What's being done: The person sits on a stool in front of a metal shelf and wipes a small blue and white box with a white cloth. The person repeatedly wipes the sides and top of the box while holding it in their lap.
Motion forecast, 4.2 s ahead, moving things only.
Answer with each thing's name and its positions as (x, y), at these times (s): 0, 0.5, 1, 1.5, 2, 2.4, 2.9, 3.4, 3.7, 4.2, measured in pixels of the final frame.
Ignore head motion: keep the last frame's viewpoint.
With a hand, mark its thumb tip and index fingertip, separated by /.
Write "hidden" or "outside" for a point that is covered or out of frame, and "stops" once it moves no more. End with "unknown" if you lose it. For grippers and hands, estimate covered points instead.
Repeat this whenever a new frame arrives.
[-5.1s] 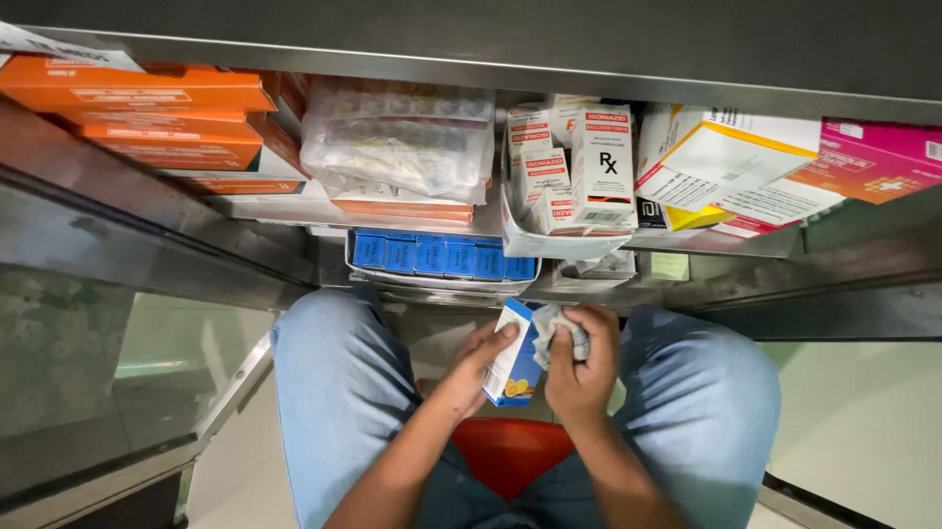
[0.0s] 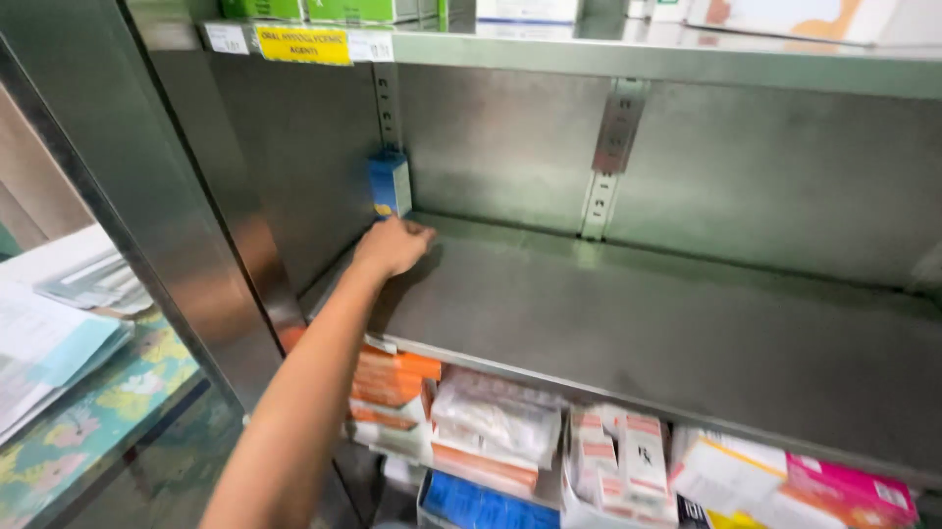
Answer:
small blue and white box: (542, 519) (542, 519) (542, 519) (542, 519) (542, 519) (542, 519) (542, 519) outside outside outside
left hand: (432, 228)/(417, 233) outside outside outside outside outside outside outside outside outside

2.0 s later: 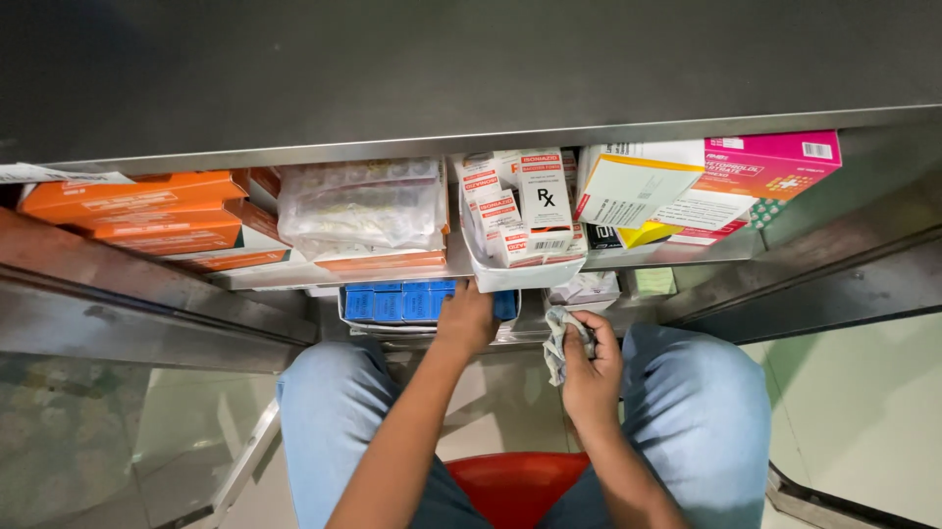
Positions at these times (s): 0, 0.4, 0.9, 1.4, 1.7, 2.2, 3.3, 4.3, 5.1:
small blue and white box: (505, 304) (505, 304) (505, 304) (493, 317) (455, 337) (456, 353) (486, 346) (481, 352) (487, 368)
crumpled white cloth: (565, 341) (568, 338) (565, 336) (549, 324) (546, 327) (487, 398) (492, 382) (485, 392) (530, 349)
left hand: (497, 321)/(488, 284) (496, 327)/(484, 292) (495, 328)/(487, 287) (490, 339)/(495, 297) (466, 358)/(458, 308) (453, 325)/(472, 310) (479, 326)/(504, 328) (482, 328)/(496, 345) (488, 330)/(507, 324)
right hand: (571, 328)/(571, 316) (576, 327)/(578, 315) (573, 322)/(574, 306) (555, 306)/(551, 270) (549, 320)/(557, 282) (484, 392)/(487, 378) (496, 373)/(495, 363) (489, 388)/(492, 377) (524, 343)/(525, 334)

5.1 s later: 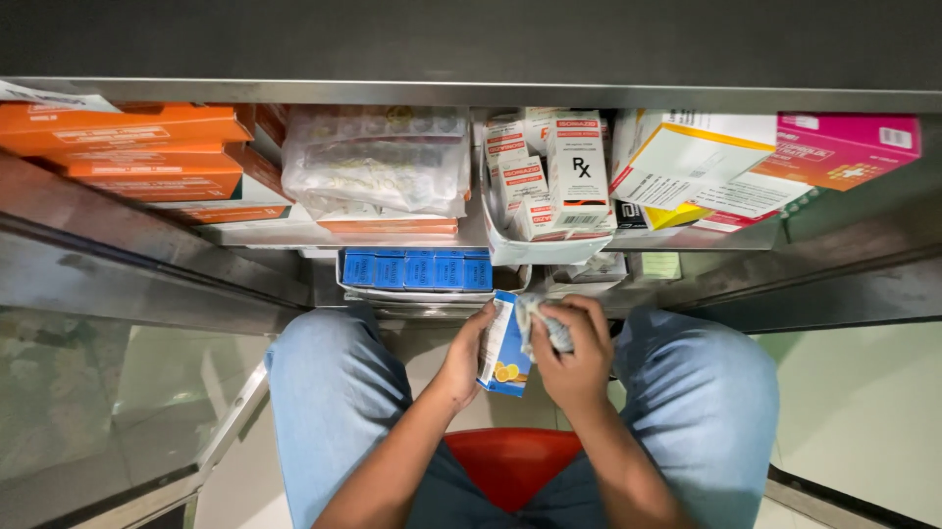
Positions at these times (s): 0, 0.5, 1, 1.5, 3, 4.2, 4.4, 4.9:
small blue and white box: (506, 345) (508, 342) (507, 343) (510, 341) (509, 325) (494, 426) (496, 431) (492, 397)
crumpled white cloth: (545, 328) (544, 327) (541, 328) (531, 340) (504, 360) (527, 429) (506, 470) (524, 409)
left hand: (497, 305)/(514, 300) (500, 305)/(513, 301) (498, 306)/(514, 302) (501, 303)/(515, 304) (491, 300)/(508, 312) (476, 393)/(501, 391) (478, 419)/(504, 421) (472, 365)/(505, 376)
right hand: (537, 321)/(540, 312) (536, 318)/(541, 311) (535, 319)/(538, 313) (525, 333)/(532, 322) (509, 352)/(512, 342) (518, 419)/(515, 408) (500, 464)/(499, 452) (505, 413)/(504, 392)

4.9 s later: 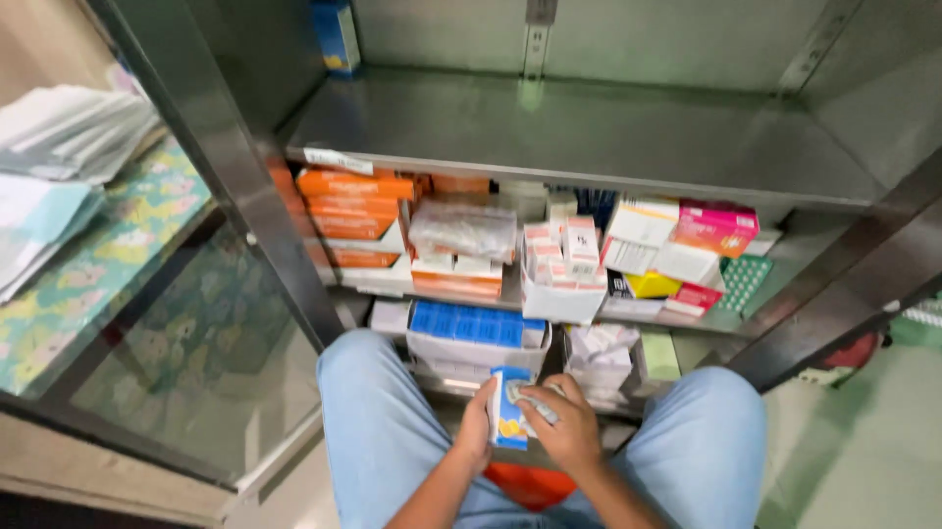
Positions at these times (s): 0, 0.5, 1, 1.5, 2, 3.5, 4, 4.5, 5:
crumpled white cloth: (534, 403) (528, 393) (530, 380) (531, 375) (527, 379) (514, 407) (508, 414) (515, 402) (518, 397)
left hand: (494, 378)/(520, 391) (489, 373)/(515, 383) (485, 360)/(510, 373) (482, 357)/(509, 372) (481, 359)/(508, 371) (479, 359)/(506, 373) stops
right hand: (520, 406)/(519, 389) (514, 392)/(515, 378) (516, 381)/(518, 368) (516, 377)/(519, 363) (515, 382)/(515, 368) (505, 404)/(502, 389) (500, 413)/(499, 399) (506, 402)/(504, 387) (508, 397)/(508, 385)

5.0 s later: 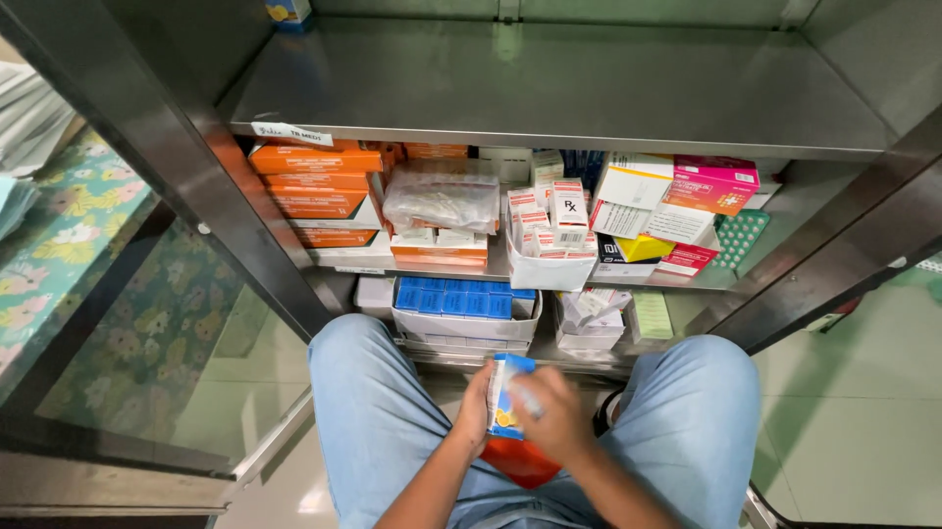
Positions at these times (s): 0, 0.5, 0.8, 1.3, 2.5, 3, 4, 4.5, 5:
crumpled white cloth: (524, 395) (524, 402) (528, 392) (526, 392) (532, 384) (542, 379) (544, 377) (549, 384) (547, 375)
right hand: (515, 395)/(515, 383) (513, 401)/(513, 384) (514, 391)/(515, 376) (512, 392)/(514, 378) (521, 385)/(522, 374) (530, 380)/(532, 368) stops

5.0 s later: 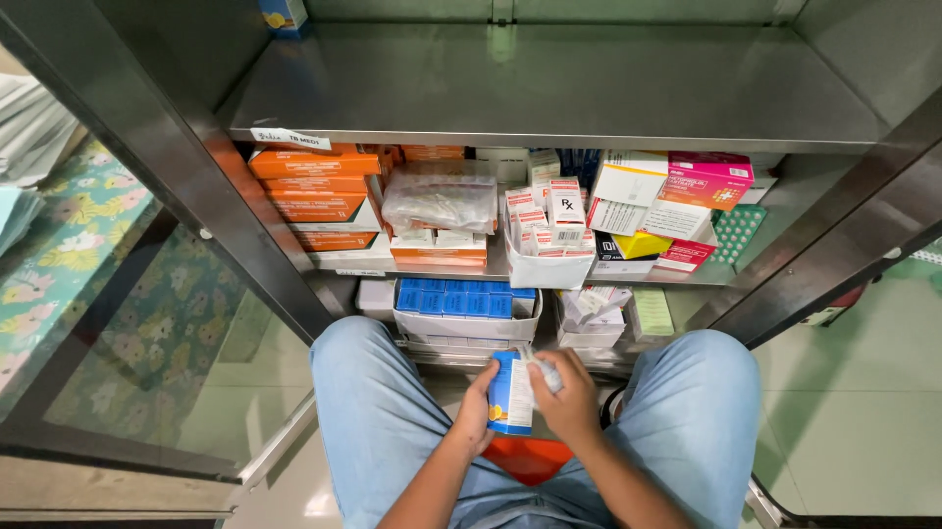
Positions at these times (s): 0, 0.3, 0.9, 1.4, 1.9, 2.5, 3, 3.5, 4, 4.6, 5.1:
small blue and white box: (511, 392) (510, 395) (508, 392) (502, 386) (497, 385) (499, 382) (494, 381) (496, 383) (507, 390) (512, 396) (516, 398)
crumpled white cloth: (543, 372) (521, 392) (538, 378) (530, 380) (526, 385) (521, 406) (518, 406) (517, 403) (525, 392) (521, 390) (528, 388)
left hand: (498, 362)/(519, 368) (497, 365)/(515, 378) (492, 362)/(517, 371) (482, 358)/(509, 366) (477, 358)/(503, 361) (485, 354)/(501, 366) (473, 358)/(496, 364) (476, 357)/(500, 365) (489, 358)/(513, 373) (503, 367)/(511, 375) (512, 370)/(519, 378)
right hand: (531, 371)/(534, 362) (513, 390)/(514, 378) (525, 377)/(525, 366) (517, 382)/(516, 372) (514, 385)/(514, 374) (509, 402)/(507, 390) (506, 403)/(505, 390) (507, 400)/(505, 389) (514, 388)/(515, 375) (514, 386)/(515, 374) (521, 382)/(523, 370)

